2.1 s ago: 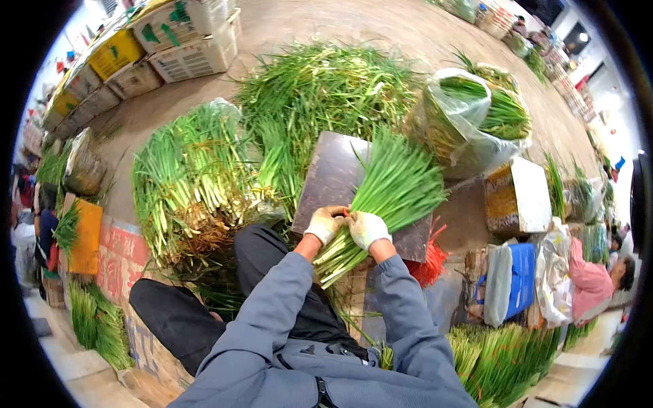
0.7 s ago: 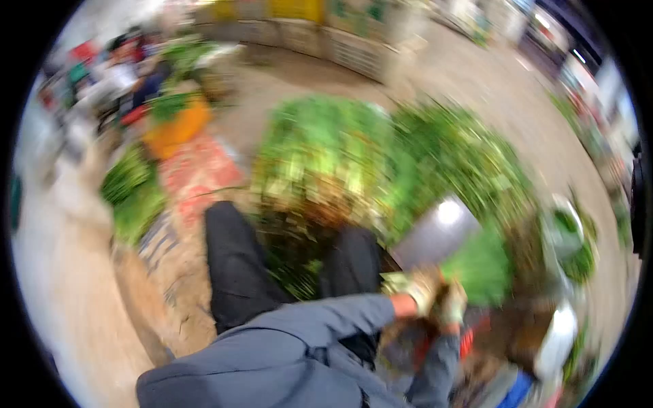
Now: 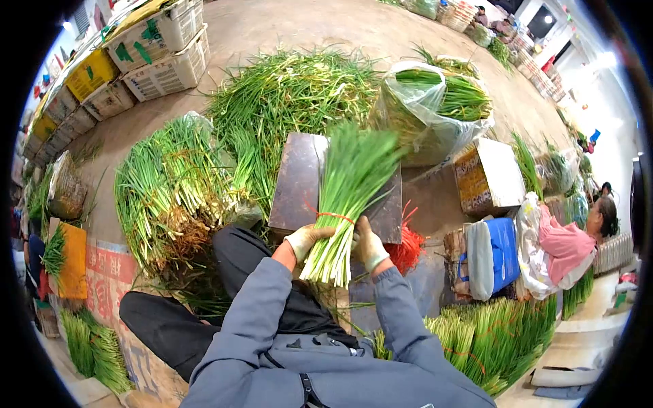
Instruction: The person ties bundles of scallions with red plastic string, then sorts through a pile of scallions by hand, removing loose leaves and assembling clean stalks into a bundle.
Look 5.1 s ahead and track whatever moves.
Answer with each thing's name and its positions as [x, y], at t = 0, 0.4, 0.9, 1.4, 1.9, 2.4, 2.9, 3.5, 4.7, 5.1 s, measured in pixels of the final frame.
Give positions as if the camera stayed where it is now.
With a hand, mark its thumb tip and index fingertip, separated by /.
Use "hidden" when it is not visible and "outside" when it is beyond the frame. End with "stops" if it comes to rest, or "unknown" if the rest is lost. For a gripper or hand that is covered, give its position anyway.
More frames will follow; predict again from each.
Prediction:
large tied scallion bundle: [345, 199] [337, 179] [404, 172] [405, 181] [395, 213] [376, 212] [389, 208] [404, 217] hidden hidden
red plastic string tie: [336, 216] [322, 213] [335, 215] [347, 216] [358, 218] [354, 217] [361, 197] [363, 240] hidden hidden
left hand: [336, 231]/[341, 229] [342, 247]/[328, 209] [357, 241]/[344, 178] [352, 225]/[354, 208] [356, 234]/[355, 217] [310, 194]/[300, 179] [351, 227]/[349, 203] [360, 242]/[360, 218] [266, 265]/[258, 232] [203, 294]/[196, 280]
right hand: [361, 221]/[346, 223] [340, 219]/[341, 212] [347, 203]/[360, 186] [348, 207]/[356, 196] [356, 246]/[358, 242] [364, 216]/[371, 206] [359, 204]/[353, 213] [384, 262]/[381, 255] [397, 292]/[392, 288] [261, 268]/[255, 259]

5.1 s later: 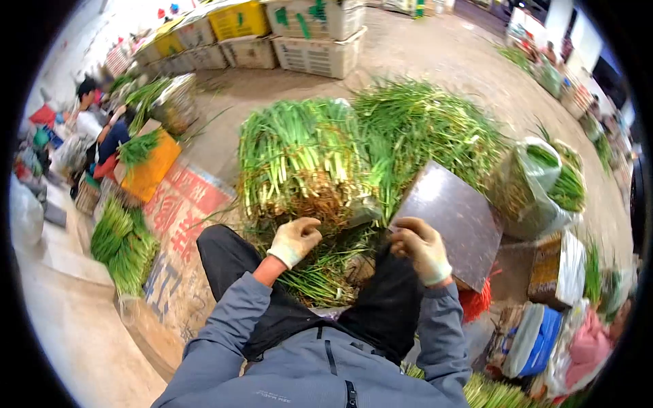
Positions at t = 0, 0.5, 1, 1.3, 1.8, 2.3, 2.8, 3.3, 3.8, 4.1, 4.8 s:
small handful of cleaned scallions: hidden hidden hidden hidden [249, 199] [256, 225] [201, 217] [187, 236] [210, 225] [226, 239] [224, 235]
left hand: [315, 234]/[314, 220] [239, 173]/[224, 186] [268, 196]/[271, 191] [255, 198]/[252, 198] [264, 226]/[266, 227] [251, 219]/[260, 222] [198, 213]/[206, 211] [187, 226]/[191, 221] [211, 224]/[222, 214] [224, 234]/[232, 227] [234, 238]/[236, 235]
right hand: [403, 232]/[397, 225] [308, 155]/[339, 134] [312, 168]/[337, 143] [316, 169]/[336, 148] [254, 221]/[266, 216] [263, 236]/[265, 235] [318, 292]/[321, 286] [311, 293]/[313, 285] [236, 250]/[238, 248] [238, 256]/[242, 254] [247, 249]/[250, 250]

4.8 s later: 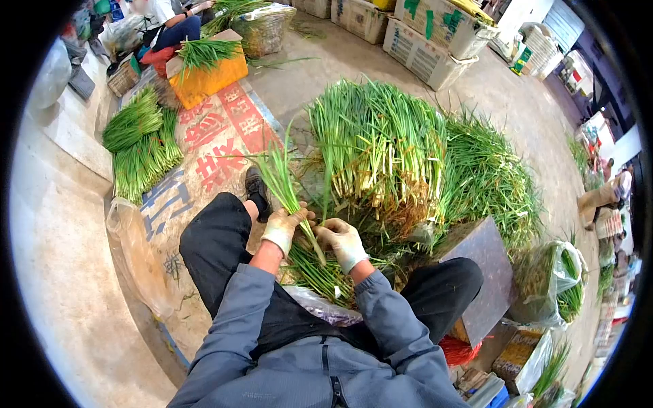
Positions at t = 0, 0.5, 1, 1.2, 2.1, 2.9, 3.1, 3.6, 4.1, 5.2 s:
small handful of cleaned scallions: [292, 199] [262, 182] [288, 190] [280, 191] [314, 194] [289, 203] [269, 190] [295, 179] [297, 189] [310, 189]
left hand: [304, 208]/[305, 205] [292, 202]/[286, 204] [304, 207]/[305, 198] [298, 203]/[294, 198] [274, 200]/[270, 200] [299, 206]/[303, 207] [287, 194]/[289, 191] [310, 185]/[307, 193] [312, 204]/[311, 205] [318, 203]/[318, 208]
right hand: [320, 230]/[321, 230] [310, 241]/[317, 221] [319, 225]/[317, 224] [331, 230]/[326, 231] [333, 227]/[339, 232] [309, 250]/[320, 248] [321, 214]/[332, 209] [326, 205]/[336, 204] [323, 221]/[319, 224] [315, 221]/[323, 213]

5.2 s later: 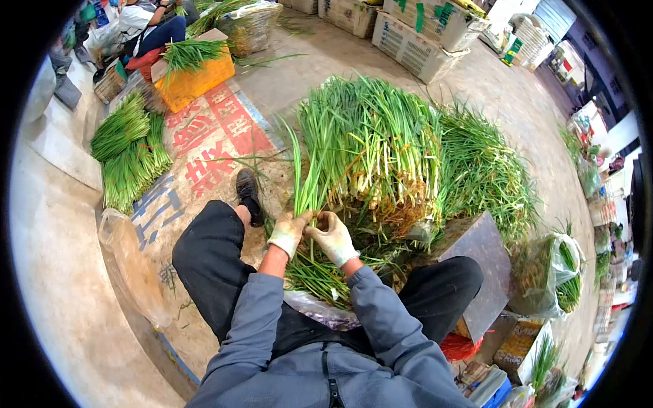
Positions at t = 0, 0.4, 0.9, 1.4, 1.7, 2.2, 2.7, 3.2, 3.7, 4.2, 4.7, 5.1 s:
small handful of cleaned scallions: [303, 194] [301, 197] [254, 193] [263, 195] [303, 178] [320, 194] [311, 195] [330, 204] [257, 237] [318, 208] [304, 209] [259, 189]
left hand: [312, 209]/[313, 214] [312, 211]/[307, 213] [264, 192]/[266, 198] [271, 185]/[288, 179] [326, 189]/[326, 192] [339, 210]/[330, 213] [316, 217]/[314, 220] [337, 230]/[333, 229] [275, 248]/[266, 240] [330, 226]/[318, 226] [313, 223]/[314, 226] [274, 197]/[275, 203]
right hand: [309, 227]/[317, 218] [314, 228]/[316, 228] [339, 293]/[340, 288] [370, 169]/[380, 167] [374, 208]/[374, 207] [347, 284]/[350, 280] [346, 233]/[346, 233] [355, 251]/[349, 260] [363, 249]/[359, 250] [325, 278]/[335, 275] [320, 263]/[321, 264] [342, 281]/[346, 278]

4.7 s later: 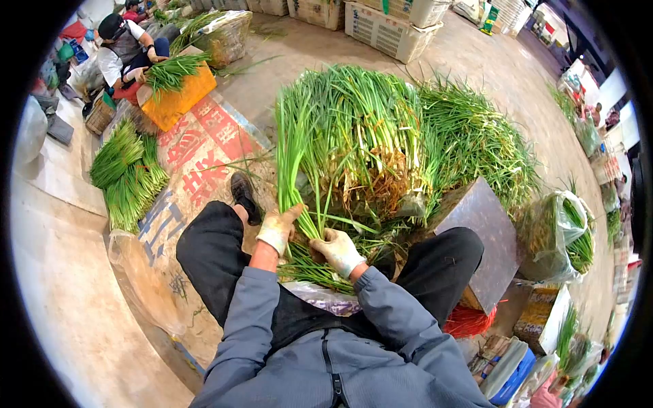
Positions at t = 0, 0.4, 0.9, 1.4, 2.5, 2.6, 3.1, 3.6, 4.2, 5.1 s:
small handful of cleaned scallions: [291, 194] [246, 181] [259, 190] [263, 185] [256, 199] [248, 196] [241, 195] [227, 198] [250, 203] [253, 201]
left hand: [300, 205]/[303, 209] [261, 186]/[263, 192] [266, 195]/[268, 199] [276, 196]/[274, 197] [273, 204]/[270, 207] [264, 201]/[259, 202] [260, 201]/[255, 201] [238, 192]/[238, 194] [272, 210]/[269, 214] [264, 201]/[267, 205]
right hand: [312, 243]/[313, 244] [341, 262]/[345, 259] [303, 250]/[305, 246] [292, 228]/[295, 221] [310, 236]/[313, 242] [328, 259]/[333, 257] [317, 246]/[319, 236] [333, 245]/[333, 240] [313, 237]/[317, 238] [309, 224]/[314, 211]

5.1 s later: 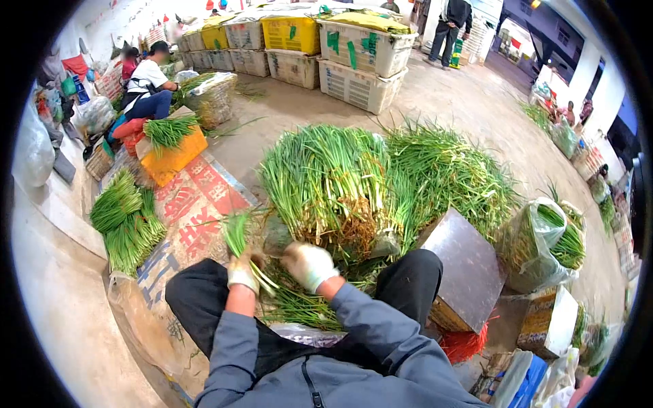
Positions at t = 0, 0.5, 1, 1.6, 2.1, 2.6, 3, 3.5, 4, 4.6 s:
small handful of cleaned scallions: [240, 245] [231, 193] [277, 185] [281, 194] [231, 195] [274, 202] [271, 198] [286, 207] [227, 209] [237, 211]
left hand: [248, 245]/[251, 249] [243, 198]/[245, 203] [288, 193]/[288, 198] [291, 205]/[292, 208] [249, 199]/[248, 203] [289, 212]/[284, 217] [287, 208]/[277, 211] [299, 223]/[300, 224] [241, 213]/[245, 214] [251, 215]/[252, 222]
right hand: [285, 261]/[289, 250] [349, 176]/[347, 167] [362, 212]/[364, 209] [367, 202]/[379, 184] [315, 268]/[314, 262] [323, 203]/[328, 206] [345, 197]/[343, 196] [301, 240]/[298, 242] [307, 286]/[309, 285] [307, 238]/[313, 234]

